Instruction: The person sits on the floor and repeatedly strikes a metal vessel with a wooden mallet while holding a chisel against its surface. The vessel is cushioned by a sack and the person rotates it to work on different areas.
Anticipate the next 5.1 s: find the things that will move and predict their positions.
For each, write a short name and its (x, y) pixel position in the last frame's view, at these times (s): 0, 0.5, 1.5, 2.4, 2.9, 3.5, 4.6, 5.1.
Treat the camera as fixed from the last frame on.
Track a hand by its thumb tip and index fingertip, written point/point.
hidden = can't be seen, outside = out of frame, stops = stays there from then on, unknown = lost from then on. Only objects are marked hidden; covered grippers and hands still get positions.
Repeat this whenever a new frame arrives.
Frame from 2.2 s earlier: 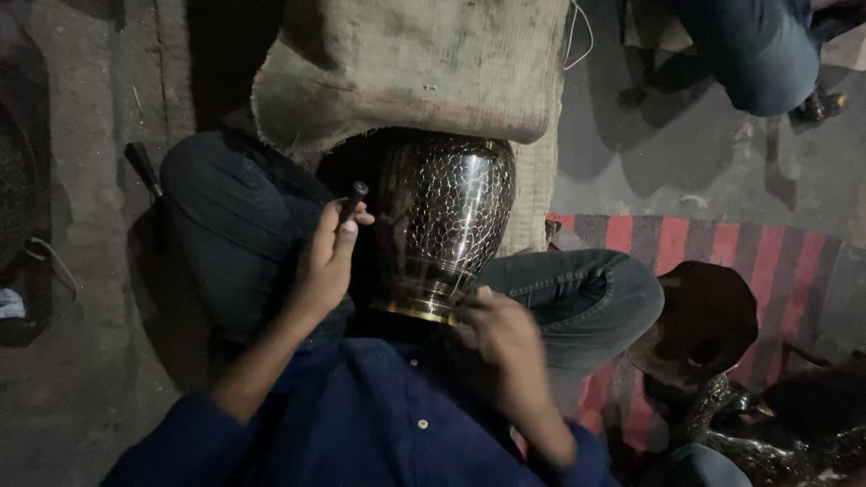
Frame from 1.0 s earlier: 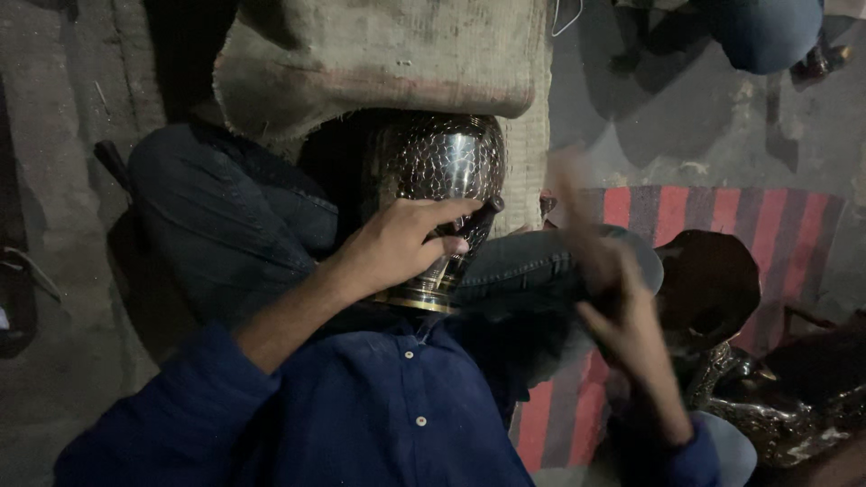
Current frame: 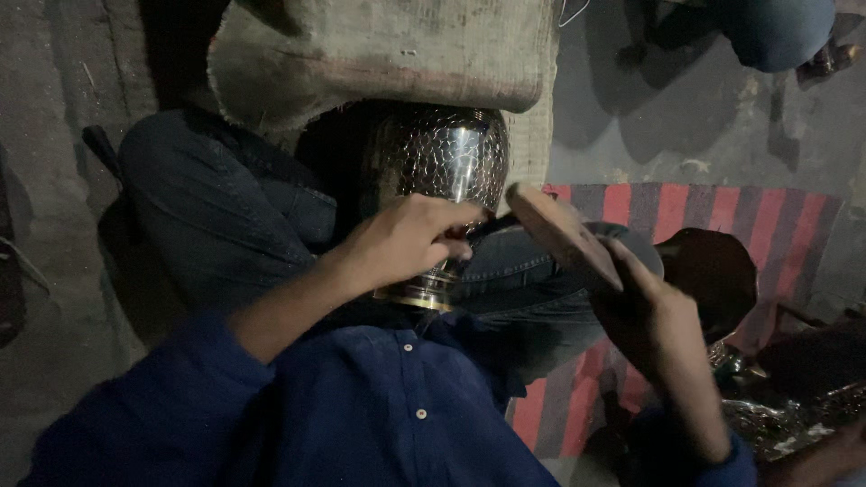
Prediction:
dark metal chisel: (484, 229) (495, 255) (486, 250) (422, 224) (456, 213) (427, 224) (490, 233) (490, 268)
flat wooden mallet: (595, 265) (569, 316) (609, 302) (592, 205) (602, 210) (593, 226) (600, 271) (557, 345)
left hand: (474, 252)/(489, 218) (467, 273)/(505, 250) (462, 264)/(498, 242) (449, 243)/(438, 218) (459, 244)/(455, 206) (443, 241)/(428, 220) (470, 259)/(494, 221) (463, 273)/(503, 261)
right hand: (593, 302)/(617, 236) (554, 355)/(591, 305) (558, 343)/(593, 293) (631, 229)/(592, 169) (594, 233)/(585, 177) (621, 237)/(584, 189) (594, 309)/(619, 253) (518, 375)/(560, 323)

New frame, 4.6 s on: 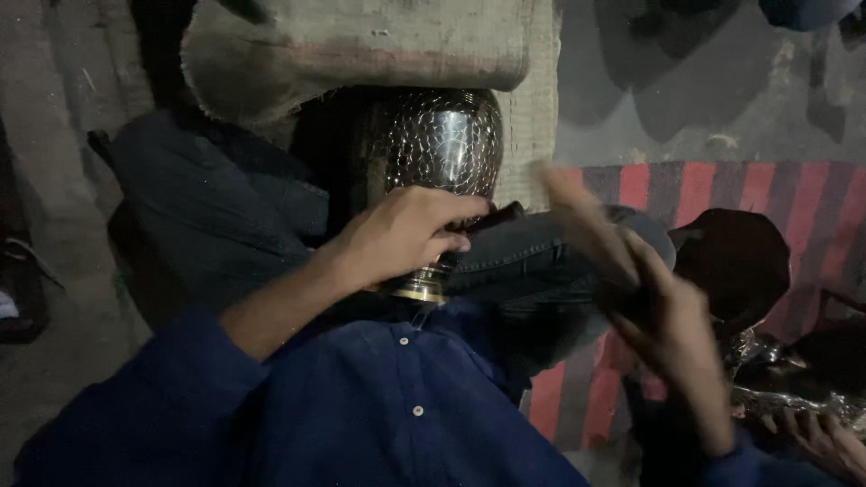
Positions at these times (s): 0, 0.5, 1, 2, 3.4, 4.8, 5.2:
dark metal chisel: (490, 221) (491, 256) (473, 218) (428, 219) (489, 246) (323, 177) (363, 180)
flat wooden mallet: (612, 257) (569, 335) (553, 288) (591, 229) (575, 317) (489, 286) (491, 315)
left hand: (469, 248)/(493, 208) (463, 262)/(505, 249) (456, 245)/(477, 200) (438, 244)/(429, 207) (464, 265)/(499, 239) (360, 210)/(354, 164) (391, 217)/(389, 173)
right hand: (606, 297)/(632, 237) (529, 366)/(572, 313) (560, 333)/(572, 270) (601, 252)/(584, 168) (562, 353)/(601, 302) (411, 302)/(395, 286) (425, 288)/(416, 263)

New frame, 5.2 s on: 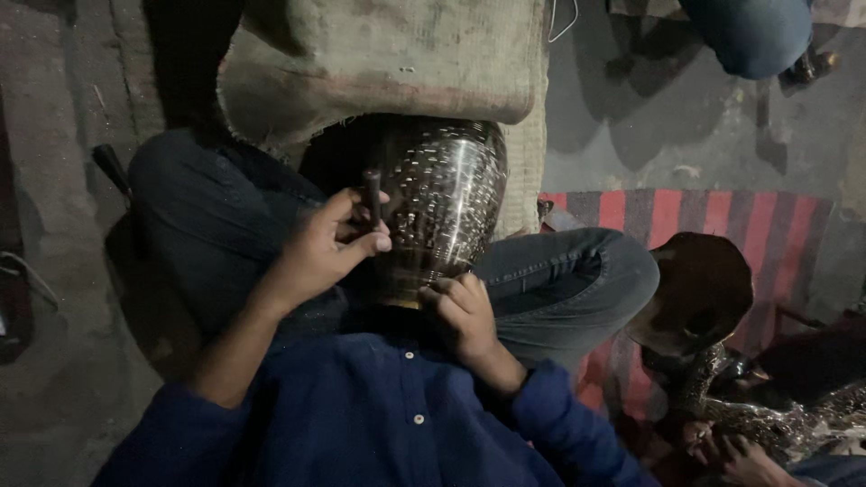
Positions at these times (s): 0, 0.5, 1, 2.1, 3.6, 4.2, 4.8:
dark metal chisel: (372, 200) (411, 210) (487, 231) (487, 235) (490, 254) (440, 227) (461, 225)
flat wooden mallet: (485, 331) (485, 358) (541, 333) (606, 285) (556, 330) (581, 240) (621, 220)
left hand: (398, 236)/(396, 195) (425, 240)/(423, 202) (474, 259)/(494, 216) (471, 260)/(491, 220) (459, 272)/(495, 252) (445, 254)/(443, 215) (459, 254)/(462, 210)
right hand: (424, 305)/(417, 281) (489, 396)/(511, 352) (517, 374)/(549, 322) (599, 339)/(622, 260) (540, 383)/(577, 322) (601, 265)/(585, 197) (598, 269)/(637, 191)

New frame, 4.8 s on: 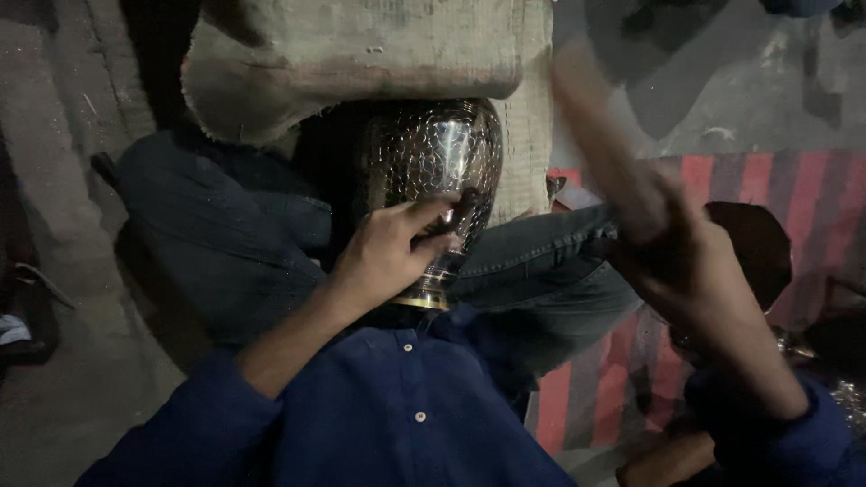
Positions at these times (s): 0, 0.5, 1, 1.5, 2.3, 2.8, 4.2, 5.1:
dark metal chisel: (460, 211) (428, 229) (426, 227) (453, 223) (500, 269) (481, 229) (436, 227) (449, 217)
flat wooden mallet: (633, 196) (588, 233) (597, 206) (629, 235) (575, 359) (537, 328) (594, 233) (576, 237)
left hand: (459, 242)/(460, 195) (445, 248)/(434, 218) (448, 241)/(436, 211) (466, 247)/(466, 204) (471, 278)/(511, 263) (468, 255)/(493, 211) (446, 250)/(434, 221) (451, 245)/(446, 200)
right hand: (609, 250)/(650, 164) (630, 262)/(601, 200) (609, 233)/(600, 158) (621, 288)/(641, 203) (532, 379)/(594, 350) (538, 375)/(556, 307) (618, 262)/(618, 188) (594, 253)/(587, 199)

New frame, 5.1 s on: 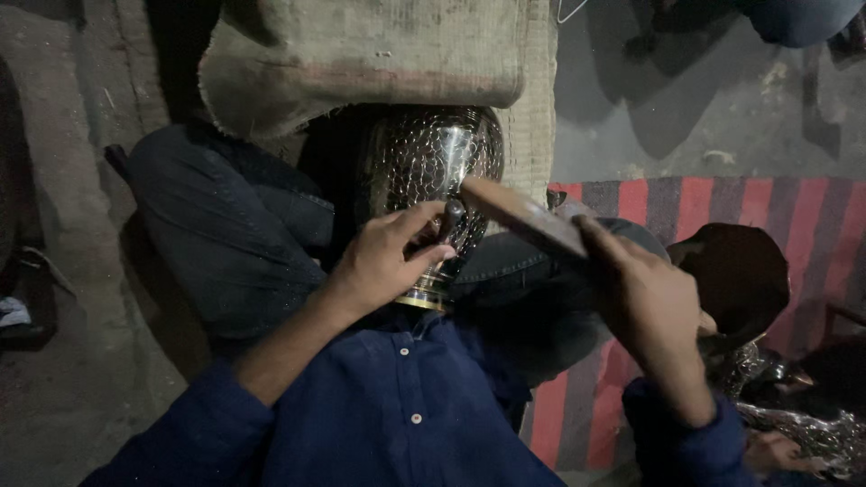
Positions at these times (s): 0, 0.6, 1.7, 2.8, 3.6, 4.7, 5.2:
dark metal chisel: (449, 223) (481, 232) (296, 214) (331, 235) (426, 162) (474, 214) (456, 210)
flat wooden mallet: (574, 249) (614, 274) (517, 323) (497, 308) (565, 335) (647, 238) (608, 237)
left hand: (450, 251)/(447, 207) (468, 258)/(489, 216) (305, 243)/(308, 183) (340, 271)/(342, 216) (435, 210)/(436, 157) (467, 241)/(479, 193) (464, 238)/(465, 187)
right hand: (591, 266)/(585, 211) (600, 328)/(626, 252) (531, 358)/(539, 305) (421, 283)/(414, 259) (557, 361)/(570, 333) (620, 286)/(651, 218) (683, 217)/(645, 209)

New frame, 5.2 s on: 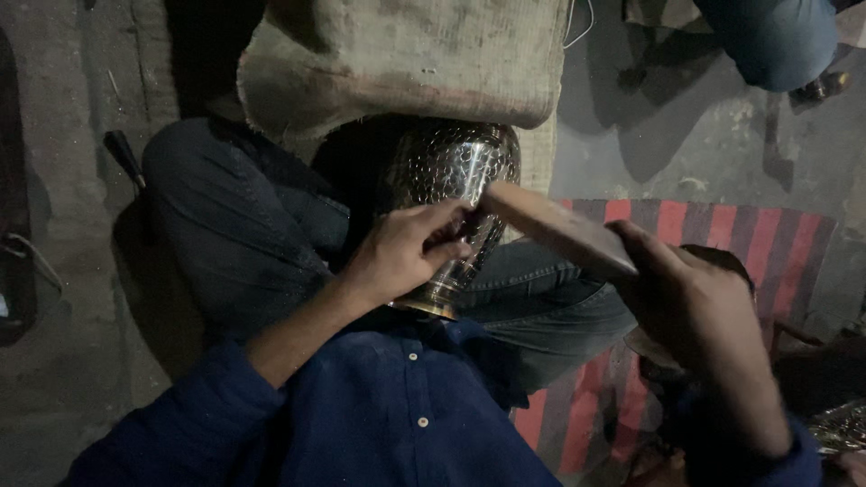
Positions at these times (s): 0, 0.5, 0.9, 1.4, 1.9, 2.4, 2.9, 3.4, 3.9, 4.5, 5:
dark metal chisel: (468, 221) (500, 247) (497, 275) (496, 252) (484, 232) (426, 231) (454, 218) (436, 233) (439, 226) (498, 243) (499, 284)
flat wooden mallet: (604, 254) (589, 318) (566, 357) (538, 333) (618, 270) (590, 221) (614, 211) (584, 221) (614, 216) (629, 296) (567, 374)
left hand: (474, 249)/(477, 199) (474, 271)/(509, 235) (464, 285)/(507, 271) (471, 272)/(513, 245) (468, 257)/(490, 215) (451, 245)/(438, 210) (461, 247)/(457, 206) (450, 255)/(440, 228) (456, 250)/(443, 223) (476, 268)/(502, 231) (468, 290)/(508, 281)
right hand: (675, 240)/(637, 230) (584, 359)/(616, 301) (538, 373)/(578, 344) (529, 376)/(562, 324) (599, 317)/(634, 264) (613, 236)/(587, 188) (596, 239)/(599, 177) (587, 243)/(577, 201) (602, 245)/(608, 190) (593, 335)/(618, 278) (520, 396)/(563, 360)

